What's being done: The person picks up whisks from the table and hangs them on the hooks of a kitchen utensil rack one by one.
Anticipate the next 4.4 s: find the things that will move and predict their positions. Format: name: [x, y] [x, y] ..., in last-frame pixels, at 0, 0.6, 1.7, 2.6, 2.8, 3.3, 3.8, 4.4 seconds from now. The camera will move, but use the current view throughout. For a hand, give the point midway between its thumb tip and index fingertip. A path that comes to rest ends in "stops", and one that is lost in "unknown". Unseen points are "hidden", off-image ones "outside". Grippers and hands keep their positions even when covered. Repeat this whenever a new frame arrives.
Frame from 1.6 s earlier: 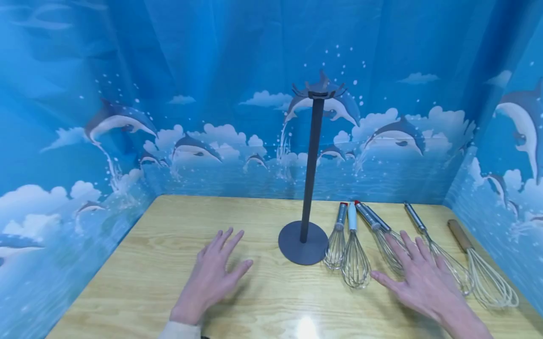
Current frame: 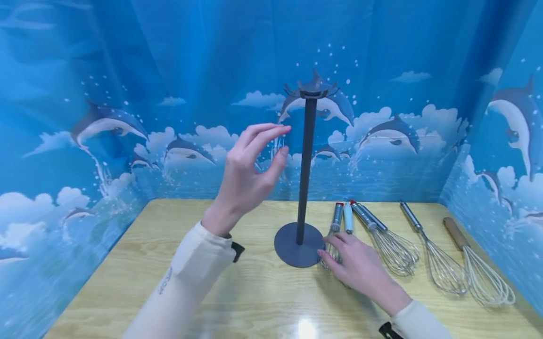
small steel whisk with red tip: [334, 232] [334, 232] [328, 234] [341, 202] [351, 193] [362, 171] [361, 156] [359, 151]
left hand: [288, 140] [301, 96] [316, 93] stops
right hand: [320, 248] [321, 254] [318, 248] [341, 220] [351, 213] [363, 195] [364, 179] [362, 173]

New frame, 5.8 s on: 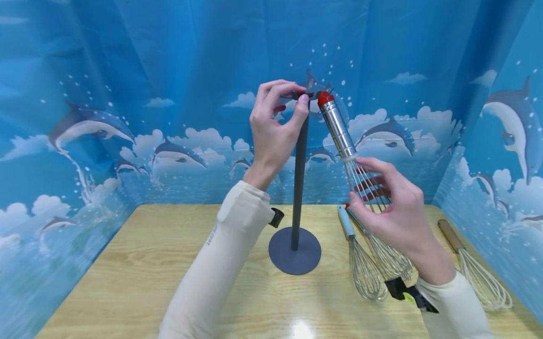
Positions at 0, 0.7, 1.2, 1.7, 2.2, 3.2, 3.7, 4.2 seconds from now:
small steel whisk with red tip: [349, 155] [328, 159] [318, 155] stops
right hand: [354, 178] [329, 189] [328, 199] [343, 224] [348, 245] [347, 252] stops

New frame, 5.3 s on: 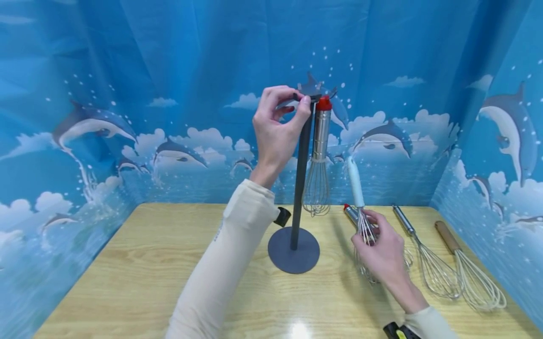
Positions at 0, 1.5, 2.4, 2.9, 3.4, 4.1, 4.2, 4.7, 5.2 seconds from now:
whisk with light blue handle: [361, 213] [362, 174] [352, 164] [349, 163] [341, 166] [332, 167] [331, 167] [326, 164] [324, 163]
left hand: [305, 98] [316, 101] [311, 96] [303, 101] [306, 99] stops
right hand: [360, 223] [360, 193] [351, 179] [349, 176] [343, 179] [332, 181] [331, 181] [327, 181] [326, 187]

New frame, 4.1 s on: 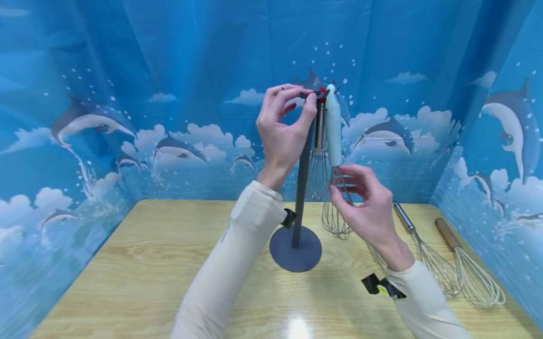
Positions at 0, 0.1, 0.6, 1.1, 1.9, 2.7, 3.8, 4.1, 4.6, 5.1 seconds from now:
whisk with light blue handle: [335, 164] [334, 164] [329, 161] [325, 157] stops
large steel whisk with red tip: hidden hidden hidden hidden [366, 228] [366, 228] [366, 228] [369, 232] [359, 234] [356, 234]
right hand: [334, 178] [333, 178] [328, 178] [328, 184] [341, 203] [357, 223] [372, 246] [372, 248] [362, 248] [355, 246]

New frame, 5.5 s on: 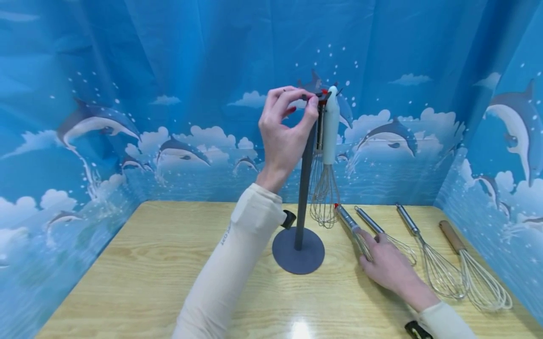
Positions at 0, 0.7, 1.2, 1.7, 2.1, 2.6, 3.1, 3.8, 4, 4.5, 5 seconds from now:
large steel whisk with red tip: [358, 234] [385, 199] [395, 182] [398, 169] [392, 164] [384, 156] [377, 153] [362, 159] [358, 161] [342, 165] [332, 160]
left hand: [313, 99] [314, 100] [319, 100] [322, 99] [324, 98] [324, 98] [321, 101] [322, 103] [322, 104] [298, 96] [311, 99]
right hand: [358, 242] [384, 217] [396, 208] [396, 199] [392, 192] [386, 184] [382, 181] [367, 187] [359, 191] [339, 195] [334, 196]

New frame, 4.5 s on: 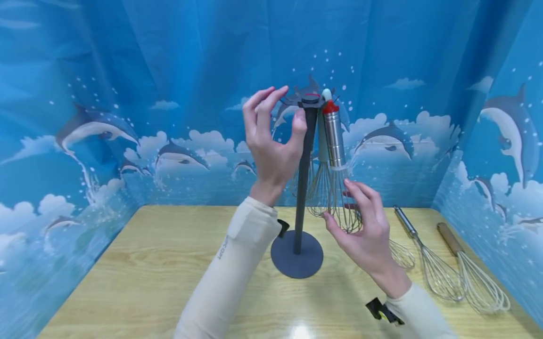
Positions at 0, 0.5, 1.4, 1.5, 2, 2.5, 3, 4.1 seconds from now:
large steel whisk with red tip: [338, 168] [327, 163] stops
small all-steel whisk: [392, 243] [392, 243] [392, 243] [392, 243] [392, 243] [392, 243] [381, 238] [381, 231]
left hand: [295, 100] [307, 103] [310, 105] [310, 105] [311, 105] [316, 106] [322, 106] [325, 106]
right hand: [336, 198] [331, 198] [340, 199] [348, 199] [377, 198] [375, 222] [380, 237] [380, 231]

